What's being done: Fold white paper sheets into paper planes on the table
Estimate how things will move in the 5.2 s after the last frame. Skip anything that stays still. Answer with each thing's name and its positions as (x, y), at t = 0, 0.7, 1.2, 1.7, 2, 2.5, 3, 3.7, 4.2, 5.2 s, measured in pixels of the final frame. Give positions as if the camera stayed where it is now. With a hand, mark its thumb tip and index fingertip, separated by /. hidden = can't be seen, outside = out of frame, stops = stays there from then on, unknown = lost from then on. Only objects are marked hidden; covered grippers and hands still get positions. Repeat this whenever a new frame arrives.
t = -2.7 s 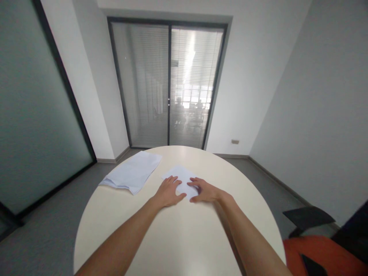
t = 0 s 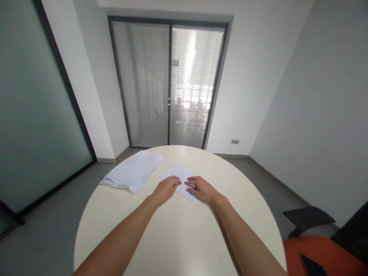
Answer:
left hand: (177, 185)/(182, 184) (181, 189)/(183, 185) (182, 191)/(182, 187) (181, 188)/(181, 189) (180, 186)/(181, 187) (179, 185)/(180, 185) (178, 183)/(179, 184) (177, 184)/(180, 180) (179, 184)/(182, 184) (181, 191)/(184, 189)
right hand: (188, 189)/(185, 183) (188, 198)/(187, 187) (189, 195)/(188, 190) (192, 189)/(192, 193) (192, 188)/(193, 190) (195, 185)/(193, 176) (197, 180)/(195, 178) (196, 181)/(193, 179) (194, 184)/(189, 182) (189, 185)/(185, 183)

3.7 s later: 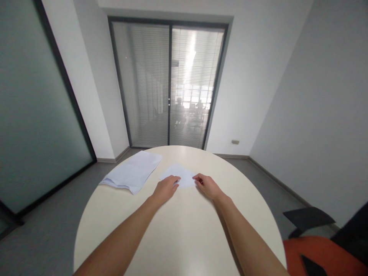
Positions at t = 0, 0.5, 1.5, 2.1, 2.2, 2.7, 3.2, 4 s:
left hand: (177, 185)/(180, 180) (179, 185)/(182, 185) (182, 192)/(184, 190) (182, 192)/(185, 188) (182, 192)/(185, 189) (185, 196)/(188, 189) (182, 191)/(187, 187) (184, 195)/(187, 187)
right hand: (196, 181)/(193, 179) (195, 184)/(189, 182) (189, 186)/(185, 183) (192, 186)/(188, 186) (194, 185)/(190, 185) (193, 184)/(190, 182) (191, 186)/(188, 185) (191, 186)/(188, 185)

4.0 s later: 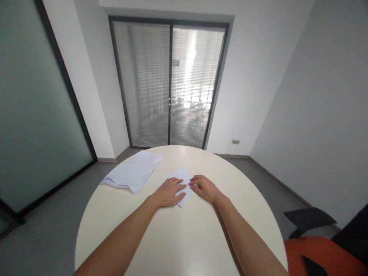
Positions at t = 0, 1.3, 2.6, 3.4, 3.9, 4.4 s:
left hand: (185, 195)/(187, 187) (186, 210)/(187, 186) (183, 185)/(182, 189) (179, 184)/(180, 177) (178, 185)/(180, 178) (181, 188)/(181, 185)

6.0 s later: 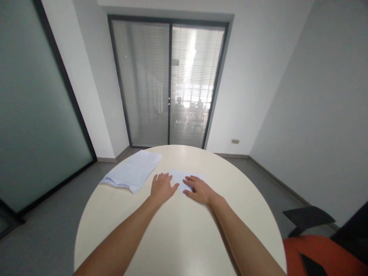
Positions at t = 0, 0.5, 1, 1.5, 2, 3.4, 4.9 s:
left hand: (178, 183)/(173, 178) (180, 186)/(180, 180) (183, 191)/(183, 181) (183, 193)/(186, 184) (183, 191)/(184, 190) (183, 193)/(184, 185) (181, 188)/(182, 185)
right hand: (184, 192)/(183, 181) (184, 191)/(182, 180) (192, 185)/(189, 177) (190, 185)/(185, 180) (188, 189)/(185, 184) (187, 192)/(187, 180) (190, 187)/(189, 184)

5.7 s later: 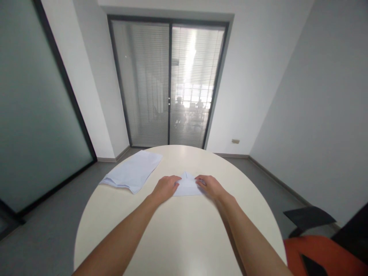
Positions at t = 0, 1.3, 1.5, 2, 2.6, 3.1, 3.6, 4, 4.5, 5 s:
folded white paper sheet: (187, 185) (183, 181) (185, 180) (185, 180) (189, 187) (184, 180) (183, 178) (183, 178) (184, 178) (185, 176)
left hand: (178, 184)/(181, 180) (175, 184)/(177, 185) (178, 185)/(179, 184) (180, 188)/(182, 186) (178, 190)/(186, 185) (179, 189)/(183, 185) (182, 187)/(182, 185) (181, 189)/(181, 181) (173, 181)/(175, 182) (173, 175)/(174, 175)
right hand: (197, 182)/(194, 181) (185, 187)/(187, 177) (189, 184)/(192, 176) (185, 188)/(181, 181) (193, 188)/(185, 184) (186, 193)/(183, 187) (187, 190)/(185, 188) (191, 187)/(189, 188) (195, 181)/(194, 182) (197, 181)/(196, 178)

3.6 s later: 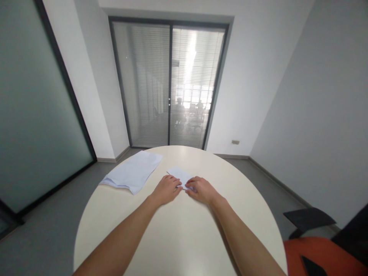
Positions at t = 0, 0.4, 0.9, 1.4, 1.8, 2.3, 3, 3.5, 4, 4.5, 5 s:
folded white paper sheet: (183, 179) (183, 179) (184, 179) (185, 176) (186, 174) (187, 179) (190, 182) stops
left hand: (182, 188)/(182, 185) (180, 189)/(181, 181) (172, 182)/(175, 182) (172, 175)/(174, 175) (171, 175)/(171, 168) (171, 176)/(171, 169) (180, 189)/(186, 187) (182, 190)/(188, 188) (181, 189)/(185, 187) (178, 186)/(181, 187) (179, 192)/(187, 195)
right hand: (187, 191)/(185, 188) (190, 187)/(188, 188) (195, 181)/(193, 183) (197, 181)/(195, 179) (200, 176)/(199, 174) (201, 174)/(201, 171) (201, 180)/(199, 174) (185, 187)/(183, 179) (190, 187)/(188, 178) (195, 183)/(192, 178) (195, 181)/(191, 180)

